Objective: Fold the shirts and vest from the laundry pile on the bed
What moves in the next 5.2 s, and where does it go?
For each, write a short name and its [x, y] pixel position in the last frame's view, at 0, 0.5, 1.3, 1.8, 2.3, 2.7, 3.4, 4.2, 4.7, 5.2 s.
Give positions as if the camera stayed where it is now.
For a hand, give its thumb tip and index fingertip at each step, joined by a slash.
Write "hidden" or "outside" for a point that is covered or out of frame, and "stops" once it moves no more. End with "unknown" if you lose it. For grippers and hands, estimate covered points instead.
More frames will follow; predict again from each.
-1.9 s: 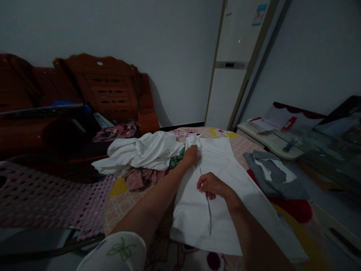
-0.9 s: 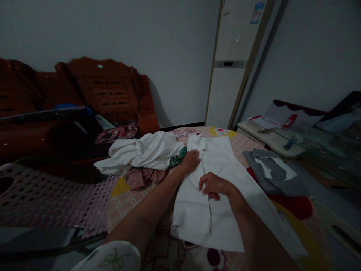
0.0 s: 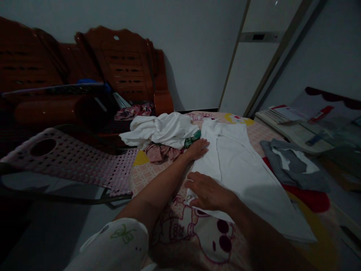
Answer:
left hand: [207, 150]/[209, 144] [206, 151]/[210, 143] [211, 153]/[211, 155] [216, 200]/[224, 205] [220, 210]/[222, 210] [226, 218]/[240, 216] [206, 151]/[206, 156] [198, 142]/[197, 145] [200, 144]/[199, 148] [198, 145]/[198, 148]
right hand: [191, 202]/[186, 189] [188, 197]/[187, 197] [220, 169]/[221, 171] [223, 166]/[222, 166] [223, 166]/[222, 167] [222, 161]/[219, 161] [217, 160]/[213, 159] [216, 161]/[213, 160] [219, 161]/[217, 159] [219, 160]/[218, 162]

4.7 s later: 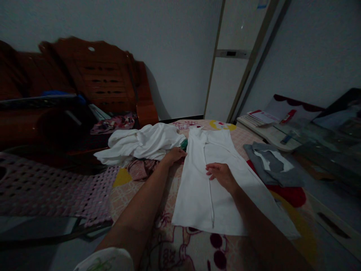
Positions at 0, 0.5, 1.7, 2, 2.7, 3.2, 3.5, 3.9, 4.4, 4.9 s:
right hand: [207, 169]/[206, 168] [207, 168]/[207, 170] [206, 170]/[208, 172] [207, 171]/[207, 173] [205, 170]/[208, 172] [205, 170]/[207, 171] [206, 171]/[207, 172] [187, 197]/[184, 195] [188, 194]/[186, 195] [184, 188]/[183, 190]

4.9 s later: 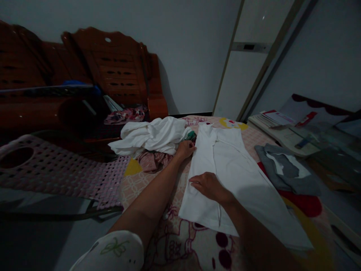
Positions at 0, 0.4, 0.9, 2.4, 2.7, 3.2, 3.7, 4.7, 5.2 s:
white T-shirt: [234, 177] [233, 176] [233, 176] [233, 177] [233, 177] [232, 177] [230, 176] [226, 180] [225, 180]
left hand: [195, 148]/[194, 149] [200, 158]/[193, 161] [196, 186]/[192, 183] [194, 183]/[190, 182] [191, 187]/[184, 186] [193, 153]/[194, 147] [196, 146]/[201, 141] [208, 152]/[212, 148] [227, 151]/[229, 150]
right hand: [191, 184]/[189, 185] [196, 174]/[195, 178] [212, 163]/[211, 167] [212, 168]/[212, 170] [212, 170]/[213, 171] [211, 175]/[213, 175] [205, 183]/[206, 184] [199, 188]/[200, 190] [258, 160]/[254, 162]

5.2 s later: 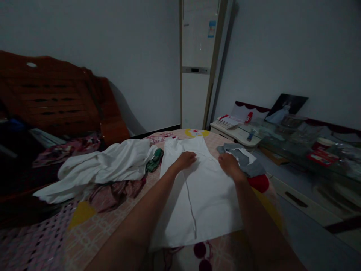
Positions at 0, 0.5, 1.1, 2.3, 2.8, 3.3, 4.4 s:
left hand: [194, 160]/[196, 158] [199, 157]/[198, 150] [207, 163]/[212, 157] [201, 159]/[202, 154] unknown
right hand: [220, 160]/[218, 163] [215, 165]/[215, 165] [211, 172]/[211, 170] [219, 186]/[221, 182] [208, 196]/[210, 196] [212, 155]/[212, 159] unknown

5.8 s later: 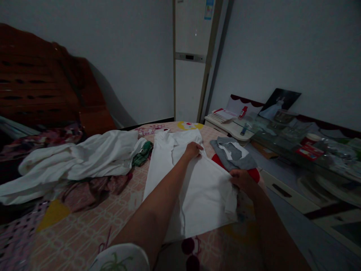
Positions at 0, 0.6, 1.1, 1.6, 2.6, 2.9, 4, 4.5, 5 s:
white T-shirt: [188, 184] [190, 184] [190, 184] [183, 184] [184, 180] [183, 180] stops
left hand: [197, 152]/[202, 150] [210, 152]/[216, 151] [209, 149]/[212, 149] [187, 155]/[194, 151] [179, 165]/[185, 160] [185, 167]/[191, 162] [196, 223]/[201, 231] [200, 229]/[208, 225] [220, 234]/[219, 222]
right hand: [232, 182]/[229, 181] [237, 182]/[239, 184] [237, 184]/[231, 181] [206, 202]/[199, 196] [214, 176]/[216, 178] [211, 175]/[215, 178] [208, 171]/[212, 175] [207, 169]/[210, 172] [207, 170]/[209, 172]

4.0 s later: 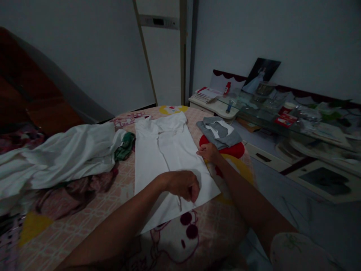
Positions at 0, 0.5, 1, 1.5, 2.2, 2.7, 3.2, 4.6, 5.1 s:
left hand: [190, 200]/[195, 205] [195, 203]/[201, 199] [212, 203]/[211, 194] [214, 201]/[214, 198] [155, 149]/[158, 142] [138, 143]/[142, 138] [137, 147]/[139, 141] [151, 201]/[138, 206] [138, 213]/[124, 230]
right hand: [197, 153]/[201, 156] [196, 151]/[199, 153] [196, 152]/[198, 153] [196, 152]/[198, 153] [188, 135]/[192, 137] [182, 133]/[183, 133] unknown

